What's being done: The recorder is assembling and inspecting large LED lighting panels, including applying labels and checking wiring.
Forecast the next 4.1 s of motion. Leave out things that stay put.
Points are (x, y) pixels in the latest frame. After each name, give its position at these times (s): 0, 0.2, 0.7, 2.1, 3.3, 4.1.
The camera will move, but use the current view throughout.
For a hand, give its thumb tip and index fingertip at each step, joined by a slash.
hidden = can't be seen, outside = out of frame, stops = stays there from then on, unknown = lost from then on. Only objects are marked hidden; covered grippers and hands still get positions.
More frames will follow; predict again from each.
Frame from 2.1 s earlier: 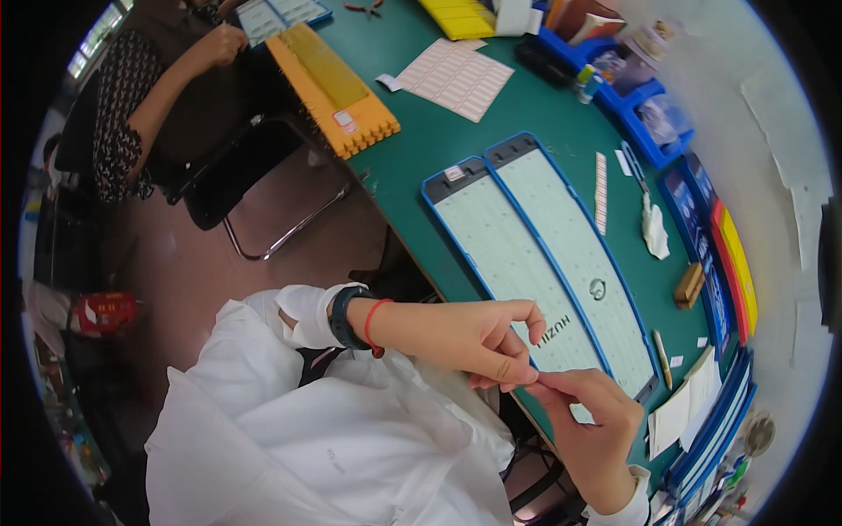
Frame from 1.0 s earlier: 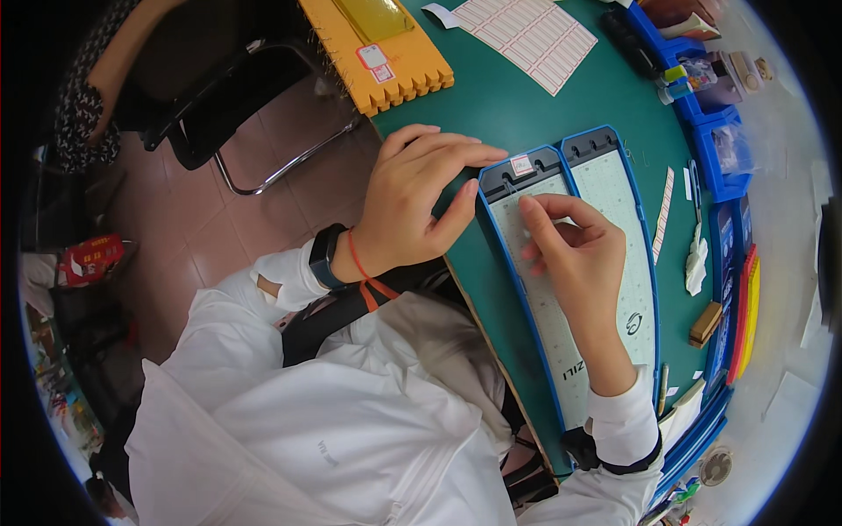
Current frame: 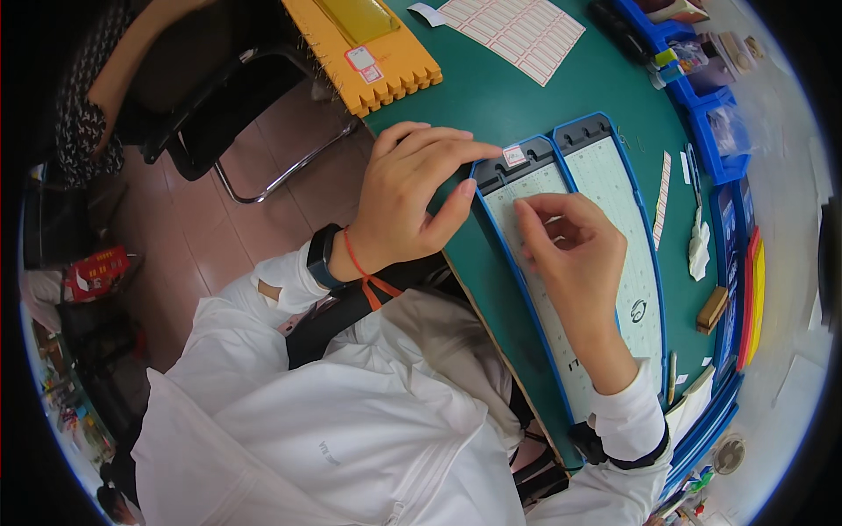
thin fishing line with gold hooks: (518, 201) (547, 273) hidden (637, 331) (639, 332) (593, 411)
left hand: (465, 182)/(488, 157) (477, 215)/(501, 190) (480, 249)/(513, 211) (486, 252)/(516, 219) (487, 245)/(514, 215) (549, 410)/(588, 375)
right hand: (527, 215)/(529, 213) (552, 281)/(556, 277) (654, 351)/(660, 337) (636, 338)/(653, 326) (635, 338)/(654, 333) (591, 431)/(608, 413)

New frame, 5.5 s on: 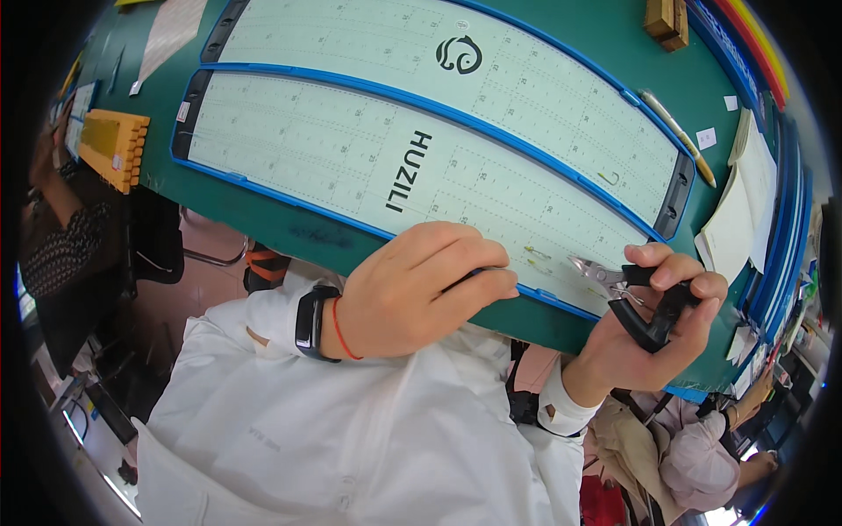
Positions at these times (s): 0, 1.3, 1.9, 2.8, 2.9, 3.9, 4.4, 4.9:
black-handled pliers: (631, 292) (619, 303) (613, 301) (673, 351) (689, 355) (690, 314) (689, 292) (702, 305)
thin fishing line with gold hooks: (537, 255) (547, 265) (545, 263) (546, 260) (546, 260) (618, 282) (574, 291) (574, 291)
left hand: (490, 291)/(505, 276) (477, 278)/(488, 274) (498, 298)/(498, 276) (493, 290)/(499, 266) (497, 293)/(501, 270) (463, 298)/(473, 285) (521, 324)/(556, 287) (526, 297)/(566, 264)
right hand: (715, 306)/(695, 281) (711, 303)/(684, 295) (709, 308)/(680, 290) (735, 365)/(716, 350) (731, 330)/(720, 329) (638, 279)/(647, 262) (636, 317)/(661, 278) (673, 309)/(729, 277)

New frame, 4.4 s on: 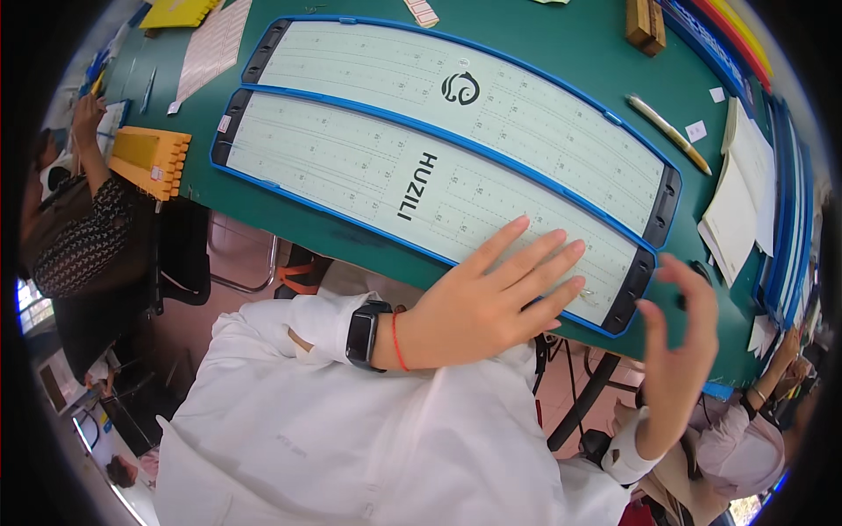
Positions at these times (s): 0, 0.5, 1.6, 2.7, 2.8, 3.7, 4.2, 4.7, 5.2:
black-handled pliers: (697, 276) (711, 288) (655, 315) (652, 312) (653, 312) (656, 319) (654, 319) (653, 315) (706, 357)
thin fishing line with gold hooks: (587, 292) (587, 292) (600, 285) stops
left hand: (543, 323)/(573, 283) (546, 296)/(580, 261) (536, 300)/(575, 271) (532, 299)/(575, 273) (530, 300)/(573, 274) (553, 334)/(568, 299) (553, 320)/(564, 295) stops
right hand: (651, 308)/(670, 266) (685, 297)/(735, 260) (728, 309)/(706, 306) (727, 307)/(704, 301) (727, 307)/(705, 302) (724, 321)/(708, 313) (726, 318)/(708, 309) (724, 312)/(703, 304) (749, 361)/(742, 349)

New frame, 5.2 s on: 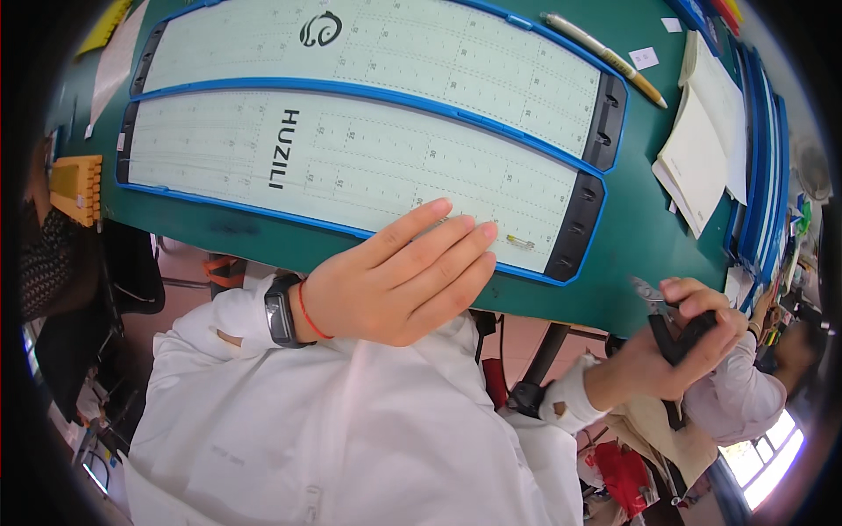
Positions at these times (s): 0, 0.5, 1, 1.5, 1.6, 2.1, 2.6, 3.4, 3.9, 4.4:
black-handled pliers: (668, 320) (641, 251) stops
thin fishing line with gold hooks: hidden hidden (685, 342) (692, 357) (581, 420) hidden (259, 150) (154, 132) (145, 142) (204, 159)
left hand: (453, 287)/(475, 255) (448, 249)/(465, 247) (381, 252)/(408, 234) (373, 324)/(418, 311) (431, 414)/(490, 411) (150, 260)/(183, 294) (187, 214)/(207, 232) (146, 180)/(117, 156) (145, 181)/(116, 160) (146, 189)/(141, 161)
right hand: (724, 327)/(714, 310) (687, 346)/(701, 342) (678, 339)/(681, 343) (668, 366)/(668, 364) (511, 464)/(518, 466) unknown

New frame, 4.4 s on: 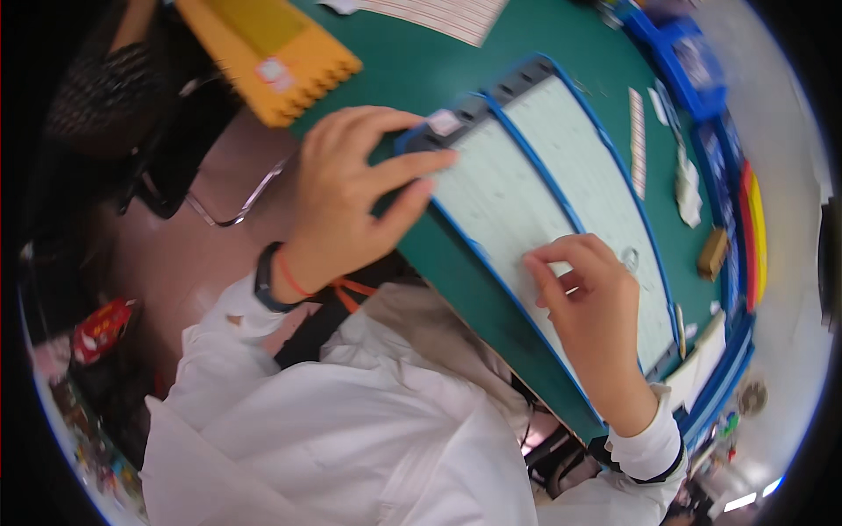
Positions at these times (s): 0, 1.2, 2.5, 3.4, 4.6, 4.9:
black-handled pliers: (633, 423) (633, 423) (623, 406) (619, 399) (618, 409) (617, 409)
thin fishing line with gold hooks: (528, 258) (624, 366) (584, 372) (586, 372) (588, 380) (588, 381)
left hand: (414, 184)/(440, 157) (514, 279)/(548, 238) (554, 390)/(577, 364) (559, 392)/(577, 366) stops
right hand: (537, 266)/(538, 255) (627, 371)/(640, 365) (659, 420)/(666, 400) (659, 408)/(648, 403) (666, 418)/(653, 413) (666, 419)/(653, 414)

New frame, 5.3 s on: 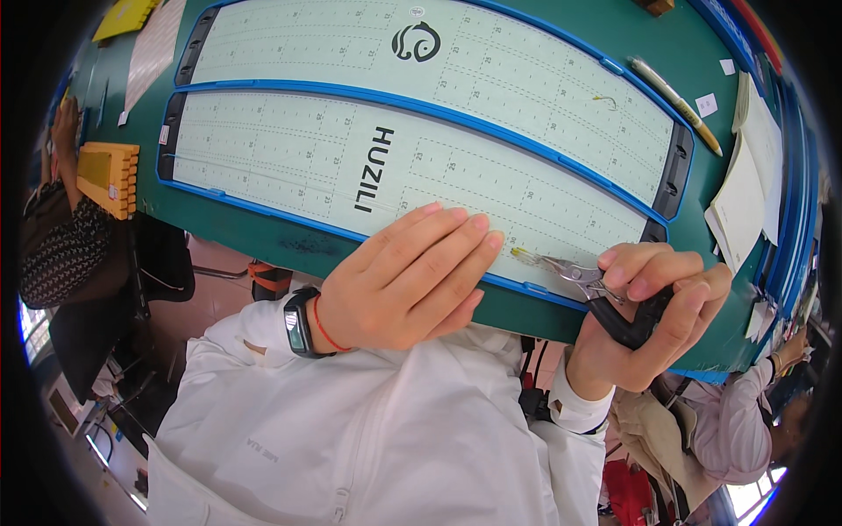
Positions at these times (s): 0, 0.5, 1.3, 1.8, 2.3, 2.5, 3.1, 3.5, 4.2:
black-handled pliers: (608, 289) (606, 290) (607, 290) (611, 291) (698, 306) (698, 306) (698, 306) (698, 306) (674, 304)
thin fishing line with gold hooks: (526, 255) (525, 255) (523, 254) (527, 254) (527, 253) (527, 253) (592, 272) (574, 278) (574, 278)
left hand: (465, 285)/(484, 236) (474, 302)/(485, 272) (472, 302)/(484, 269) (476, 307)/(488, 261) (484, 290)/(490, 267) (475, 278)/(481, 267) (502, 315)/(507, 270) (520, 315)/(556, 271) (514, 289)/(553, 252)
right hand: (712, 292)/(686, 283) (711, 291)/(686, 282) (706, 290)/(680, 286) (709, 301)/(683, 290) (698, 235)/(712, 216) (644, 117)/(651, 97) (621, 282)/(620, 264) (673, 313)/(699, 264) (745, 332)/(736, 281)

